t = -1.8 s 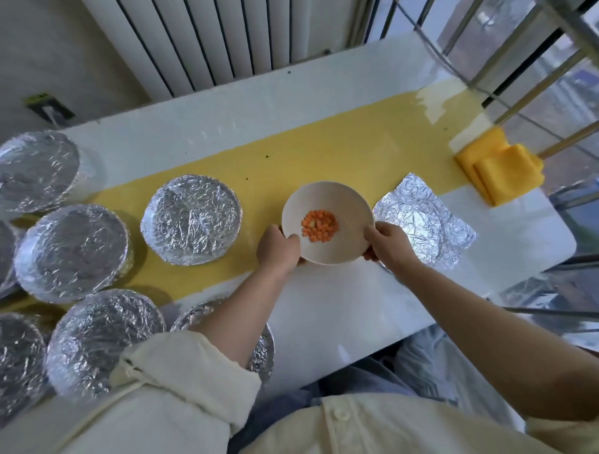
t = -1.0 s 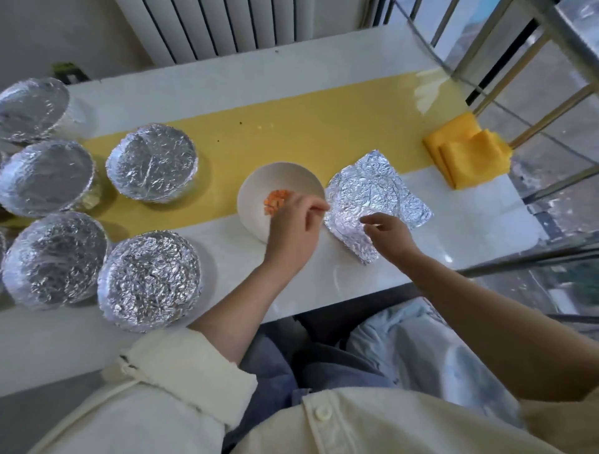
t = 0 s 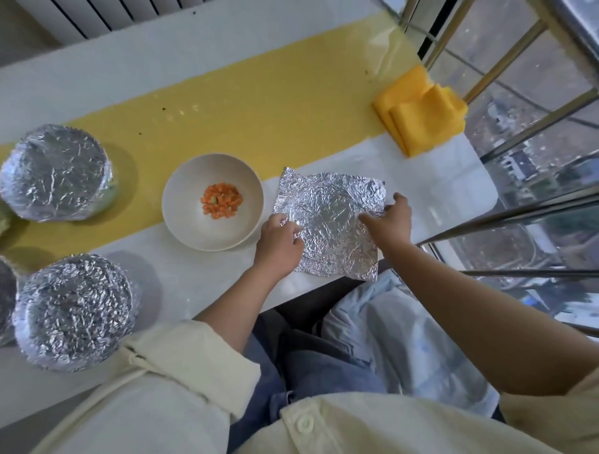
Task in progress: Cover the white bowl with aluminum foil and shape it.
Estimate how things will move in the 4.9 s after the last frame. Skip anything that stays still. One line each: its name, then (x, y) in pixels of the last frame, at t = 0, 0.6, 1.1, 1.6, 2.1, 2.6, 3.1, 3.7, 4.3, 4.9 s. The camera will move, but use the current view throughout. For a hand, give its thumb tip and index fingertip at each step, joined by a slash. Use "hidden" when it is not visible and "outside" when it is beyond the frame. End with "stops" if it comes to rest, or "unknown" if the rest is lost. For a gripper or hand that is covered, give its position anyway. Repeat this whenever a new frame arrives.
white bowl with diced carrots: (213, 202) (213, 202) hidden hidden hidden hidden (217, 204) (230, 210) (227, 208) (231, 202)
aluminum foil sheet: (329, 224) (340, 208) (216, 200) (217, 198) (218, 200) (212, 196) (219, 202) (232, 210) (228, 210) (231, 201)
left hand: (295, 236)/(298, 227) (294, 184)/(273, 191) (142, 189)/(152, 218) (142, 194)/(162, 217) (146, 201)/(168, 207) (199, 187)/(177, 162) (164, 189)/(173, 179) (189, 184)/(182, 170) (183, 201)/(180, 180) (177, 179)/(180, 170)
right hand: (359, 213)/(393, 195) (380, 199)/(383, 200) (272, 168)/(277, 192) (279, 173)/(280, 195) (266, 176)/(267, 199) (222, 178)/(231, 146) (247, 162)/(239, 169) (281, 185)/(288, 170) (246, 170)/(240, 157) (279, 187)/(266, 185)

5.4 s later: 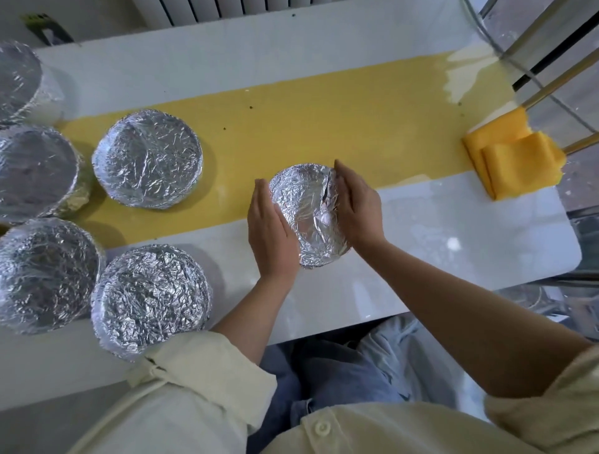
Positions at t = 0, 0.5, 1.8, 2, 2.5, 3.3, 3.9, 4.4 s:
white bowl with diced carrots: (310, 216) (309, 215) (312, 211) (311, 211) (311, 209) (313, 207) (313, 207) (300, 209)
aluminum foil sheet: (310, 215) (309, 214) (312, 209) (311, 209) (311, 207) (313, 205) (313, 205) (300, 207)
left hand: (272, 205)/(263, 183) (262, 199)/(275, 205) (258, 234)/(266, 247) (275, 237)/(282, 262) (274, 239)/(274, 256) (286, 233)/(281, 255) (270, 236)/(271, 250) (270, 227)/(265, 250)
right hand: (341, 180)/(336, 163) (347, 177)/(342, 197) (299, 262)/(304, 259) (297, 259)/(304, 263) (296, 257)/(301, 266) (299, 251)/(303, 259) (300, 258)/(299, 261) (300, 253)/(305, 262)

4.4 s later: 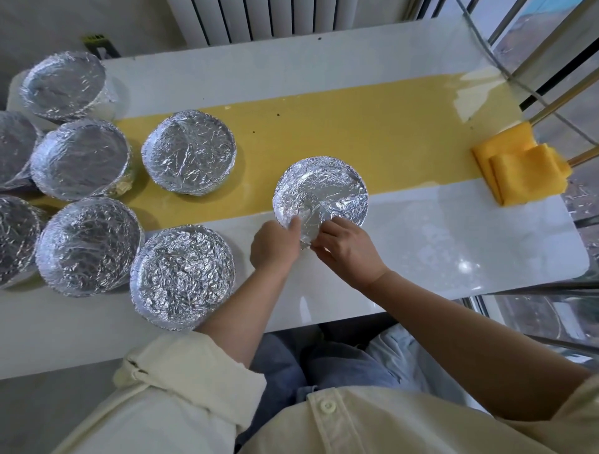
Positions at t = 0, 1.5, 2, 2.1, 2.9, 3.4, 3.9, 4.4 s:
left hand: (292, 215)/(286, 238) (301, 235)/(308, 243) (299, 234)/(311, 241) (298, 230)/(310, 239) (298, 235)/(309, 235) (296, 234)/(307, 241) (300, 232)/(307, 242) (299, 239)/(308, 244)
right hand: (319, 240)/(323, 248) (316, 233)/(320, 243) (313, 232)/(316, 242) (311, 234)/(315, 238) (316, 236)/(321, 245) (313, 239)/(317, 244) (321, 239)/(327, 247) (318, 241)/(321, 249)

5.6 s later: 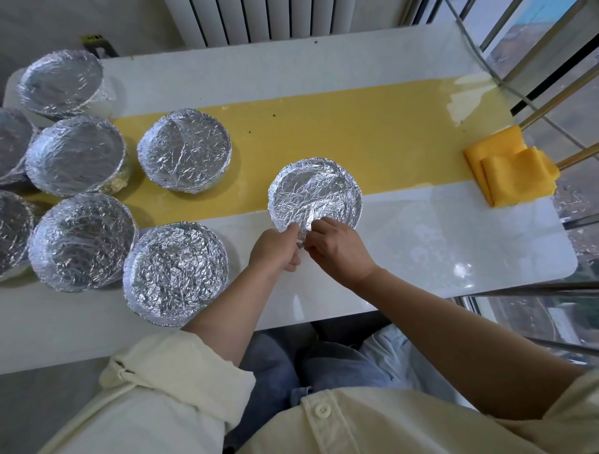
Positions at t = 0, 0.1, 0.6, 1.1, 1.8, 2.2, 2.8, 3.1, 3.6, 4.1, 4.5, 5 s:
left hand: (293, 232)/(298, 250) (292, 235)/(299, 252) (281, 229)/(288, 246) (286, 230)/(289, 245) (292, 233)/(290, 246) (285, 231)/(286, 240) (299, 236)/(297, 245) (300, 239)/(295, 246) (293, 238)/(294, 240) (290, 231)/(290, 252) (276, 230)/(274, 242) (274, 223)/(269, 234)
right hand: (311, 240)/(315, 249) (311, 242)/(315, 251) (317, 243)/(322, 249) (309, 246)/(312, 253) (308, 248)/(308, 252) (306, 257)/(309, 242) (313, 248)/(311, 251) (310, 246)/(309, 251) (304, 242)/(304, 247) stops

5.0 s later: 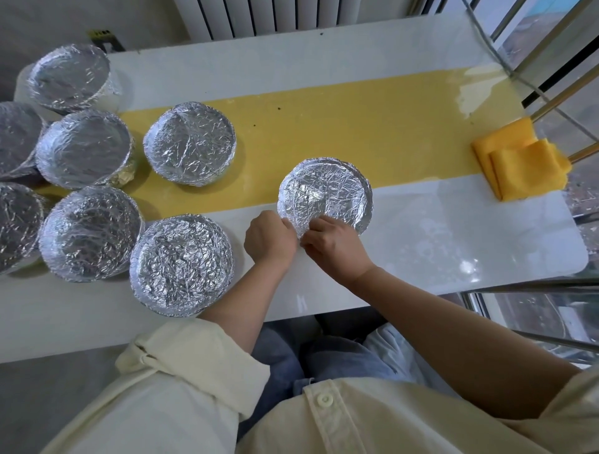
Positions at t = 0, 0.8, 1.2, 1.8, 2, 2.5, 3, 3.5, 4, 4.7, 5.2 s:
left hand: (278, 216)/(273, 227) (296, 232)/(299, 249) (304, 223)/(299, 248) (295, 215)/(289, 245) (295, 232)/(303, 249) (289, 229)/(292, 241) (295, 238)/(304, 236) (293, 235)/(303, 238) (286, 233)/(300, 231) (290, 233)/(300, 245) (299, 226)/(301, 246)
right hand: (308, 236)/(312, 249) (313, 240)/(316, 247) (314, 242)/(313, 245) (315, 242)/(318, 244) (307, 240)/(312, 247) (307, 249)/(309, 241) (311, 238)/(318, 245) (310, 236)/(318, 247) (318, 245)/(322, 247) (311, 241)/(316, 247) (317, 238)/(321, 244)

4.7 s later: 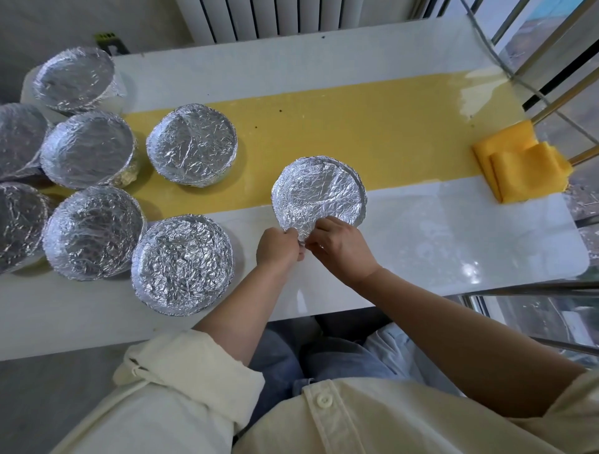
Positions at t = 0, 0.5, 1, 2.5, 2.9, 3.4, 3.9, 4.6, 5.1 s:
white bowl with diced carrots: (319, 198) (318, 197) (318, 197) (309, 200) (309, 201) (310, 203) (310, 206) (308, 207) (299, 210)
aluminum foil sheet: (319, 197) (318, 196) (318, 195) (309, 199) (309, 200) (310, 202) (310, 205) (308, 207) (299, 209)
left hand: (290, 234)/(300, 245) (299, 227)/(301, 247) (301, 238)/(309, 248) (297, 235)/(302, 242) (297, 236)/(306, 242) (290, 235)/(304, 245) (267, 203)/(272, 209) (271, 208)/(267, 205) (259, 201)/(264, 210)
right hand: (311, 242)/(316, 247) (316, 239)/(320, 244) (312, 237)/(319, 247) (316, 239)/(318, 245) (318, 241)/(318, 245) (311, 245)/(315, 244) (352, 188)/(339, 190) (346, 186)/(334, 184) (340, 187)/(342, 179)

